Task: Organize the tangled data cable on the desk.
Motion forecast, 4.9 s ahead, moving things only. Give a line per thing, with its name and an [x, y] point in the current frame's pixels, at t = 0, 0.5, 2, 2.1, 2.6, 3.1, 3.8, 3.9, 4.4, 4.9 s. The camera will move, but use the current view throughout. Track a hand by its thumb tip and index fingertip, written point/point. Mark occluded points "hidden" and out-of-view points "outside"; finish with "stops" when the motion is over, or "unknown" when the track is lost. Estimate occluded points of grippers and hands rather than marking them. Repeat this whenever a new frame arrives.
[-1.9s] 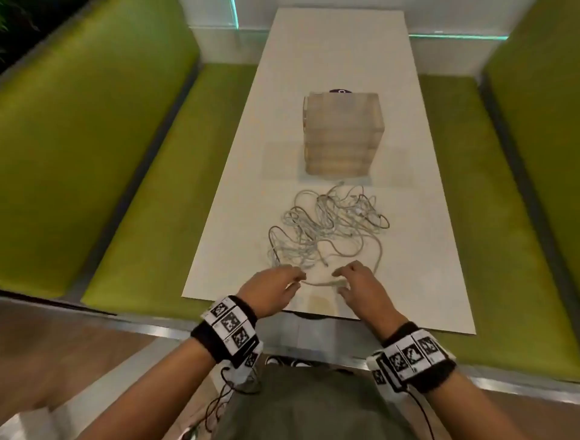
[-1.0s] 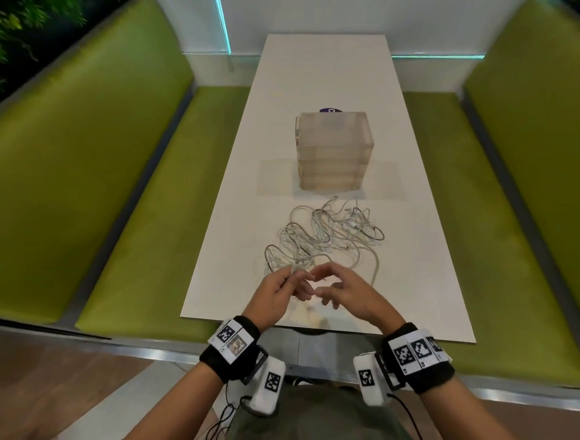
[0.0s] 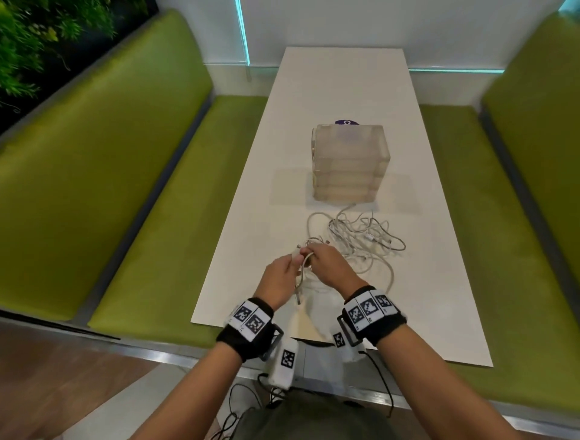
tangled white and grey data cables: [349, 243] [350, 243] [352, 247] [351, 247] [354, 247] [342, 246] [352, 246] [350, 246] [341, 248] [342, 255]
left hand: [301, 254]/[305, 268] [300, 246]/[306, 257] [320, 251]/[323, 252] [336, 257]/[335, 256] [331, 239]/[329, 248] [254, 202]/[261, 210] [323, 241]/[312, 256] [319, 241]/[314, 253] [295, 225]/[287, 242] [304, 287]/[294, 298]
right hand: [306, 254]/[302, 263] [304, 251]/[307, 262] [320, 252]/[323, 259] [326, 260]/[322, 259] [319, 254]/[320, 259] [330, 258]/[339, 265] [313, 254]/[324, 261] [312, 255]/[323, 262] [321, 269]/[321, 255] [338, 284]/[332, 265]

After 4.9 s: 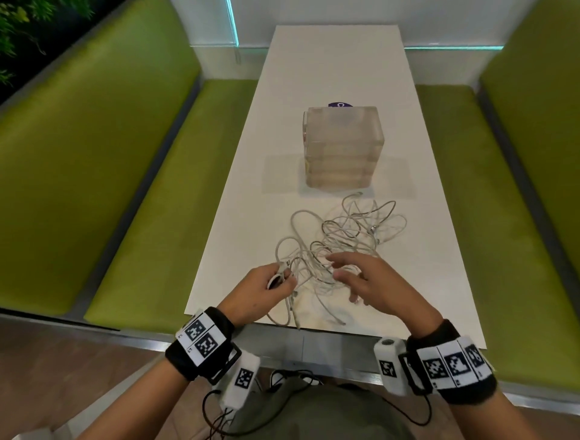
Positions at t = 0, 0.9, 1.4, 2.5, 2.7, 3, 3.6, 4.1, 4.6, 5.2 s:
tangled white and grey data cables: [333, 243] [334, 255] [332, 256] [342, 239] [342, 241] [346, 242] [344, 238] [353, 234] [341, 231] [346, 226]
left hand: [296, 276]/[286, 288] [278, 293]/[278, 308] [240, 250]/[254, 261] [317, 252]/[322, 257] [325, 265]/[331, 255] [302, 239]/[308, 243] [280, 201]/[291, 209] [327, 230]/[322, 249] [311, 202]/[322, 202] [311, 227]/[303, 235]
right hand: [330, 272]/[324, 253] [318, 334]/[305, 326] [324, 368]/[313, 340] [324, 260]/[325, 248] [324, 254]/[336, 242] [316, 286]/[317, 261] [337, 239]/[333, 252] [320, 232]/[322, 249] [323, 232]/[319, 241] [323, 228]/[323, 237]

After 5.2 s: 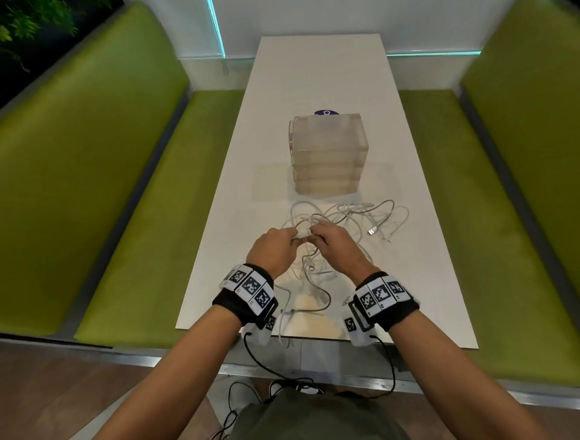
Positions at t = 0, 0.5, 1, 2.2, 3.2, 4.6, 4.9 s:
tangled white and grey data cables: [333, 232] [325, 237] [321, 228] [319, 230] [313, 223] [299, 246] [301, 253]
left hand: [299, 235]/[292, 243] [280, 211]/[280, 233] [311, 223]/[304, 233] [318, 222]/[314, 234] [318, 220]/[306, 228] [307, 311]/[298, 315] [302, 314]/[303, 312]
right hand: [311, 235]/[312, 244] [321, 232]/[317, 240] [304, 237]/[298, 235] [314, 231]/[312, 229] [313, 229]/[305, 225] [312, 291]/[312, 241] [311, 316]/[304, 316]

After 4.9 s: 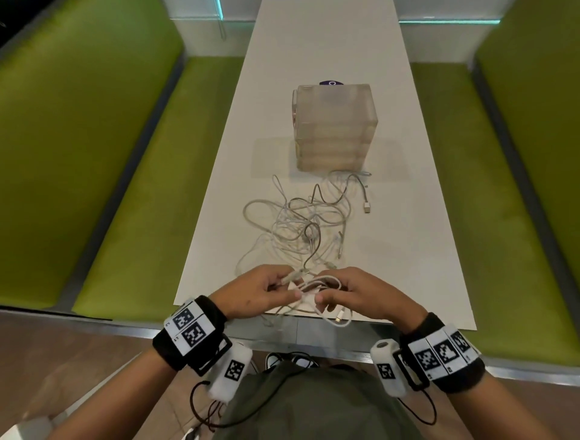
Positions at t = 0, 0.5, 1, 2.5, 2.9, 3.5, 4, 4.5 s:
tangled white and grey data cables: [304, 232] [302, 235] [303, 236] [306, 214] [303, 220] [299, 219] [303, 213] [293, 216]
left hand: [304, 294]/[304, 292] [260, 233]/[265, 246] [253, 221]/[263, 233] [288, 222]/[298, 215] [254, 197]/[265, 204] [282, 209]/[274, 200] [292, 195]/[297, 209] [256, 183]/[264, 204]
right hand: [313, 297]/[306, 297] [317, 351]/[295, 307] [334, 331]/[327, 322] [283, 259]/[300, 242] [283, 229]/[282, 232] [306, 192]/[300, 207] [287, 223]/[287, 228] [301, 203]/[299, 214]

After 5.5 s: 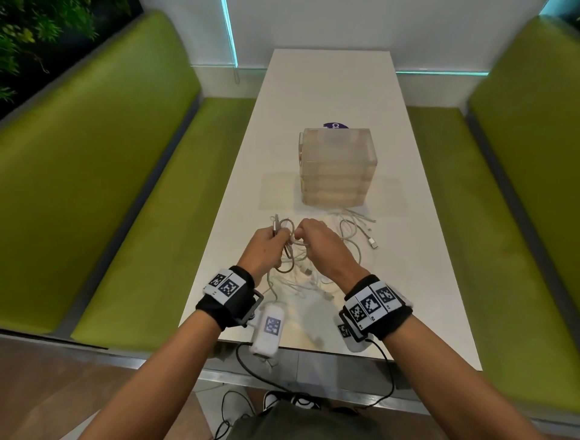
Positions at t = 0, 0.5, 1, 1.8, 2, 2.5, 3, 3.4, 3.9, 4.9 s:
tangled white and grey data cables: [308, 254] [299, 253] [295, 250] [306, 255] [301, 251] [297, 252] [307, 247] [301, 247] [289, 251] [300, 262]
left hand: [288, 230]/[293, 244] [280, 218]/[278, 230] [272, 212]/[264, 232] [297, 218]/[299, 231] [282, 204]/[286, 218] [280, 209]/[277, 223] [301, 222]/[299, 234] [288, 210]/[289, 215] [245, 206]/[245, 208] [288, 255]/[287, 264]
right hand: [308, 239]/[300, 240] [304, 235]/[299, 234] [313, 223]/[312, 226] [299, 231]/[297, 231] [303, 231]/[309, 234] [322, 229]/[318, 233] [304, 219]/[302, 225] [308, 231]/[304, 234] [291, 244]/[294, 235] [288, 278]/[283, 210]

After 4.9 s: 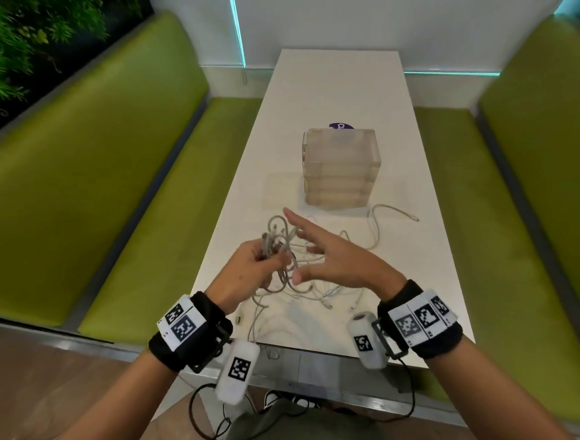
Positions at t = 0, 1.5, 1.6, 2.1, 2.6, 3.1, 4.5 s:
tangled white and grey data cables: [299, 261] [307, 273] [306, 274] [303, 266] [305, 260] [314, 260] [298, 254]
left hand: [287, 254]/[285, 263] [240, 242]/[245, 253] [239, 245]/[243, 255] [223, 261]/[227, 273] [224, 260]/[232, 270] [261, 246]/[267, 243] [216, 195]/[234, 191]
right hand: [286, 277]/[283, 209] [318, 342]/[311, 343] [315, 319]/[310, 311] [274, 286]/[258, 285] [282, 268]/[279, 271] [288, 267]/[285, 267] [319, 252]/[317, 254]

